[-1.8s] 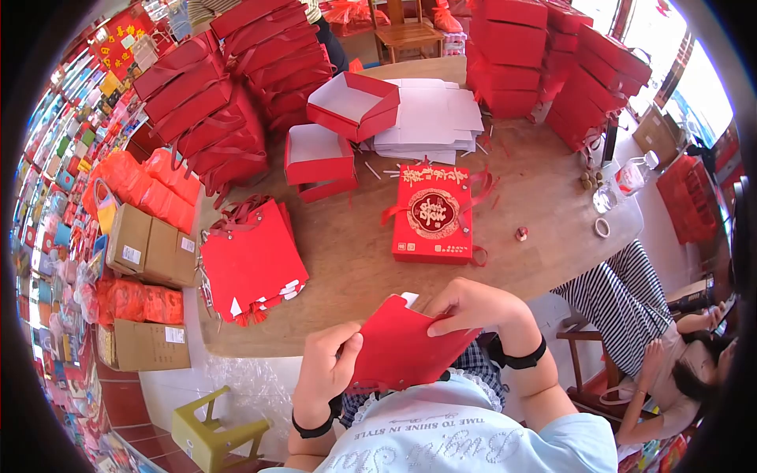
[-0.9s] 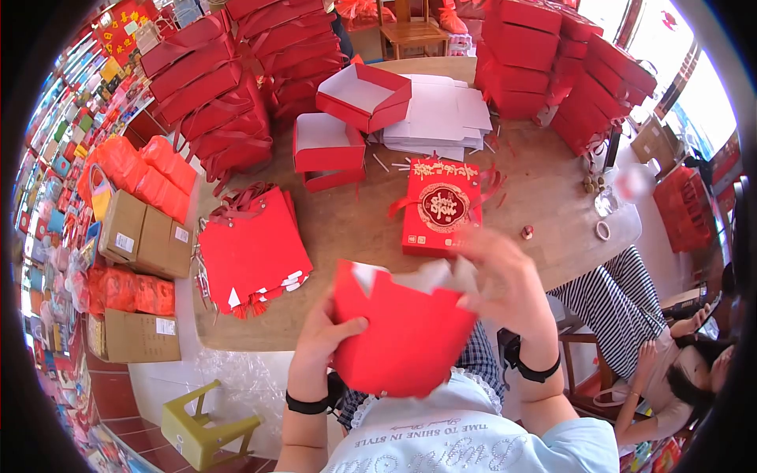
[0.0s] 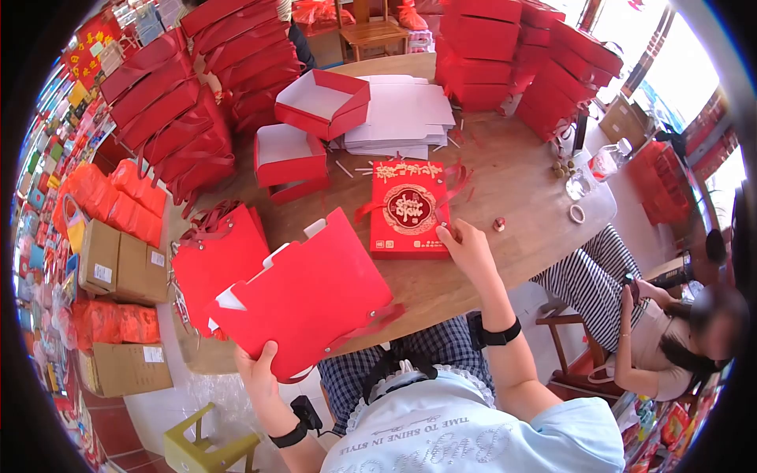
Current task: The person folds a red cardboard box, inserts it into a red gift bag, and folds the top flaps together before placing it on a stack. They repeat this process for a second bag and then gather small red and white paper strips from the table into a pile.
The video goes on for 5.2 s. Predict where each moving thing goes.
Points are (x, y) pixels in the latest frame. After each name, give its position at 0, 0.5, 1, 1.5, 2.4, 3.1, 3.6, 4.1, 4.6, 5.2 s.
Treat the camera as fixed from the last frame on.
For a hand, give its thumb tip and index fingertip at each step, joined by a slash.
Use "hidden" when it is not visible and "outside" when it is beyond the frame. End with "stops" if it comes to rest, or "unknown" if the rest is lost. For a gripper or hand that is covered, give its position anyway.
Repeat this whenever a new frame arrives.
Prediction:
red gift bag with gold print: (305, 298) (293, 296) (290, 298) (357, 281) (383, 284) (377, 281) (374, 281) (375, 284) (377, 290) (379, 289)
red gift bag with gold print: (409, 208) (438, 172) (519, 131) stops
left hand: (274, 341)/(258, 322) (257, 344)/(240, 326) (260, 346)/(242, 325) (310, 321)/(301, 297) (322, 290)/(308, 272) (330, 293)/(321, 278) (333, 297)/(323, 280) (323, 291)/(312, 271) (329, 299)/(323, 287) (345, 287)/(339, 272)
right hand: (441, 230)/(455, 235) (483, 190)/(496, 195) (533, 133)/(541, 131) (440, 261)/(436, 223) (439, 251)/(435, 225) (440, 244)/(424, 237) (428, 254)/(419, 236) (428, 251)/(419, 236) (425, 264)/(426, 250) (411, 264)/(397, 250)

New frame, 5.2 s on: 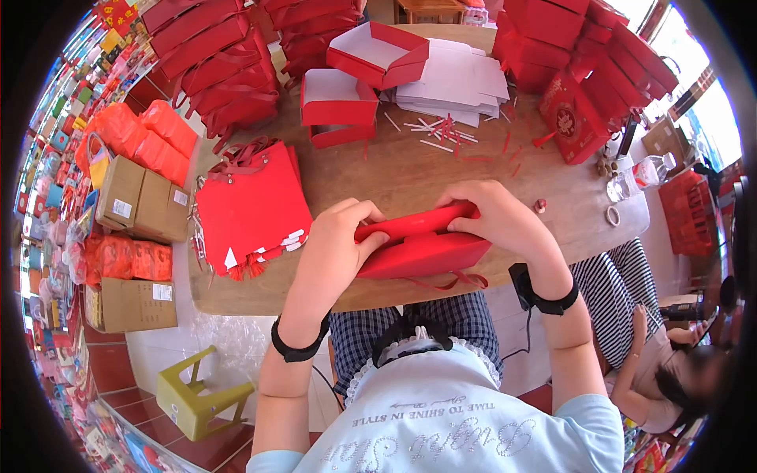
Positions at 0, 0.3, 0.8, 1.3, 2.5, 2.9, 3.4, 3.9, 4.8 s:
red gift bag with gold print: (420, 244) (420, 243) (413, 243) (425, 239) (405, 218) (291, 244) (262, 295) (344, 231) (324, 219)
red box tray with white interior: (377, 51) (377, 51) (377, 51) (377, 51) (377, 51) (377, 51) (377, 39) (414, 64) (405, 142)
left hand: (384, 235)/(380, 219) (376, 238)/(378, 212) (384, 245)/(389, 219) (397, 257)/(381, 205) (334, 251)/(347, 213) (253, 277)/(254, 257) (222, 324)/(231, 300) (274, 254)/(274, 218) (266, 247)/(259, 225)
right hand: (457, 223)/(444, 206) (470, 217)/(455, 205) (449, 247)/(440, 222) (462, 249)/(480, 185) (423, 309)/(405, 314) (412, 81)/(407, 59) (416, 30)/(414, 32) (529, 99)/(515, 66) (510, 176)/(492, 152)

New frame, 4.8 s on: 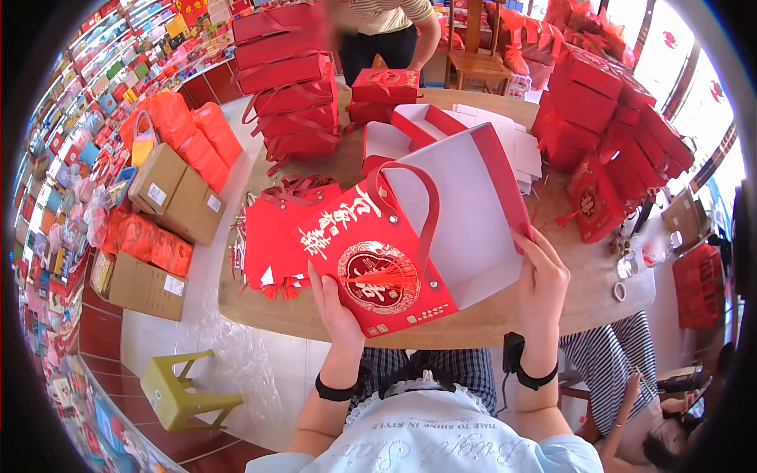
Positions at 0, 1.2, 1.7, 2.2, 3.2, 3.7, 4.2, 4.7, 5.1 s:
red gift bag with gold print: (374, 263) (422, 272) (403, 288) (378, 293) (450, 269) (578, 216) (588, 196) stops
red gift bag with gold print: (594, 199) (594, 199) (594, 199) (596, 198) (561, 210) stops
red gift bag with gold print: (274, 236) (274, 236) (274, 236) (274, 236) (274, 236) (274, 236) (274, 236) (274, 236) (238, 250)
red box tray with white interior: (455, 213) (482, 272) hidden hidden hidden hidden hidden hidden hidden
left hand: (321, 274)/(314, 254) (379, 284)/(362, 256) (379, 299)/(364, 272) (353, 305)/(343, 282) (425, 281)/(404, 255) (457, 292)/(455, 262) (354, 272)/(348, 248) (279, 269)/(248, 254) (275, 265)/(255, 250)
right hand: (532, 252)/(521, 232) (478, 300)/(482, 265) (601, 225)/(625, 205) (611, 212)/(627, 203) (532, 298)/(528, 254) (616, 240)/(611, 229) (622, 207)/(629, 207) (335, 261)/(356, 232) (326, 253)/(332, 239)

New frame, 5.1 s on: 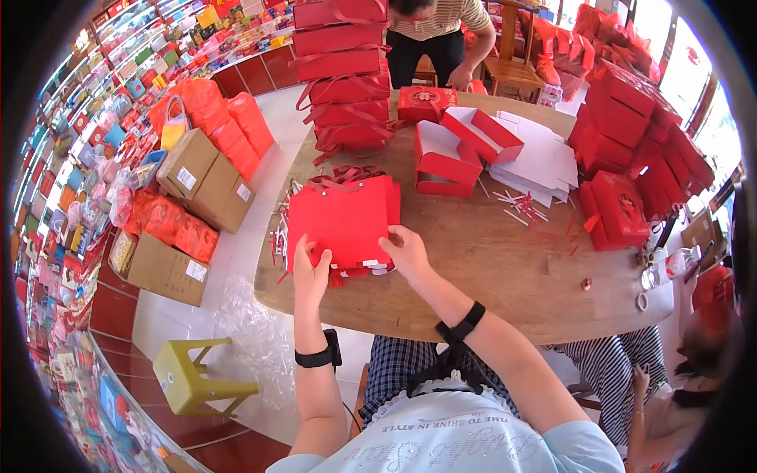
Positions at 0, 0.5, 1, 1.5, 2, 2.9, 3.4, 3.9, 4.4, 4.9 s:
red gift bag with gold print: (341, 222) (470, 332) (511, 305) (500, 329) (490, 341) (491, 284) (513, 283) (511, 287) stops
left hand: (326, 253)/(304, 236) (433, 315)/(433, 287) (484, 298)/(481, 293) (474, 322)/(473, 316) (475, 327)/(487, 308) (449, 293)/(442, 272) (478, 289)/(456, 244) (472, 275)/(464, 250) (472, 284)/(464, 260) (478, 276)/(478, 262)
right hand: (381, 243)/(386, 230) (496, 288)/(490, 282) (529, 294)/(542, 259) (527, 324)/(521, 316) (525, 347)/(512, 346) (538, 296)/(533, 283) (544, 298)/(554, 261) (553, 281)/(556, 262) (556, 289)/(555, 279) (559, 286)/(561, 273)

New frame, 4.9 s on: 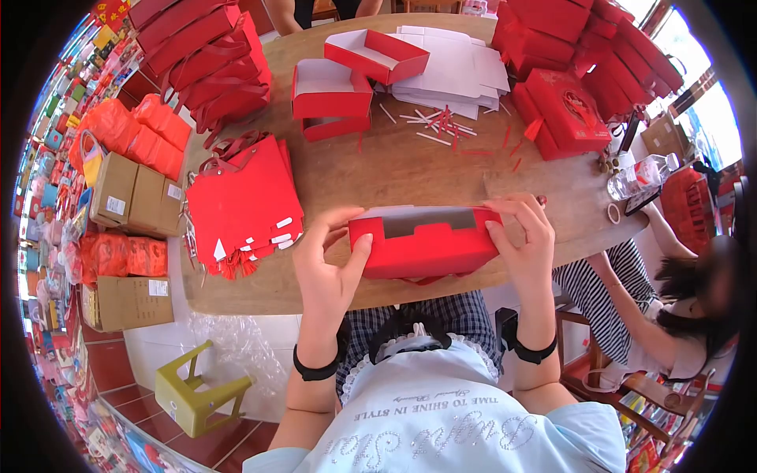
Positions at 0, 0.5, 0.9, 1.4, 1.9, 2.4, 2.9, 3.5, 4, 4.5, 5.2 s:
red gift bag with gold print: (423, 245) (424, 247) (427, 248) (432, 248) (428, 249) (428, 246) (433, 229) (361, 200) (293, 288) (317, 201) (334, 205)
red box tray with white interior: (376, 56) (376, 56) (376, 56) (376, 56) (376, 56) (376, 56) (376, 56) (376, 56) (375, 57) (416, 96) (434, 123)
left hand: (370, 238)/(366, 218) (378, 239)/(371, 214) (380, 240)/(378, 218) (382, 238)/(381, 215) (377, 243)/(375, 218) (399, 273)/(364, 209) (379, 261)/(350, 200) (290, 232)/(308, 209) (232, 296)/(254, 272) (253, 217)/(269, 194) (265, 228)/(270, 199)
right hand: (495, 224)/(492, 207) (478, 229)/(480, 205) (470, 234)/(469, 214) (479, 228)/(475, 210) (486, 231)/(479, 206) (482, 238)/(486, 184) (486, 256)/(504, 185) (413, 290)/(395, 277) (410, 49)/(412, 47) (488, 88)/(483, 77) (523, 145)/(526, 123)

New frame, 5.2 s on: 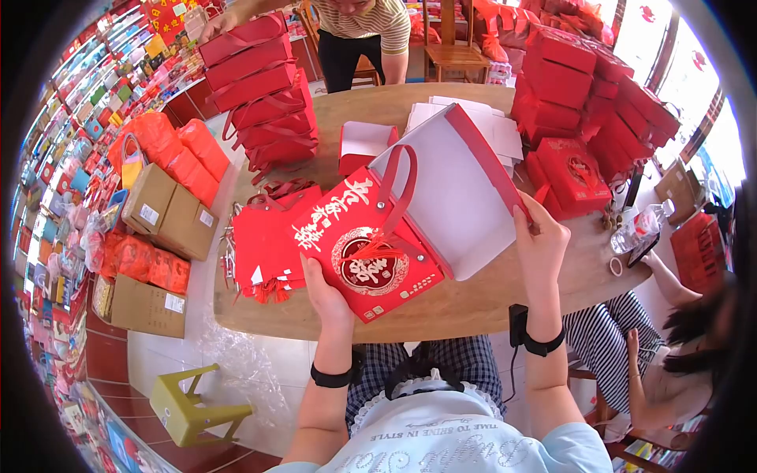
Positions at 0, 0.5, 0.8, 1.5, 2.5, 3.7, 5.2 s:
red gift bag with gold print: (369, 248) (381, 253) (384, 256) (372, 260) (402, 269) (590, 170) (572, 148)
red box tray with white interior: (453, 189) (453, 196) (453, 201) (446, 205) (467, 243) hidden hidden
left hand: (311, 258)/(316, 236) (322, 260)/(333, 240) (326, 262)/(337, 243) (315, 264)/(332, 251) (342, 270)/(340, 247) (570, 186)/(548, 152) (274, 241)/(252, 225)
right hand: (520, 206)/(523, 189) (522, 211)/(524, 196) (519, 212)/(520, 198) (476, 273)/(499, 257) (465, 277)/(478, 256) (627, 202)/(615, 194) (317, 221)/(328, 193)

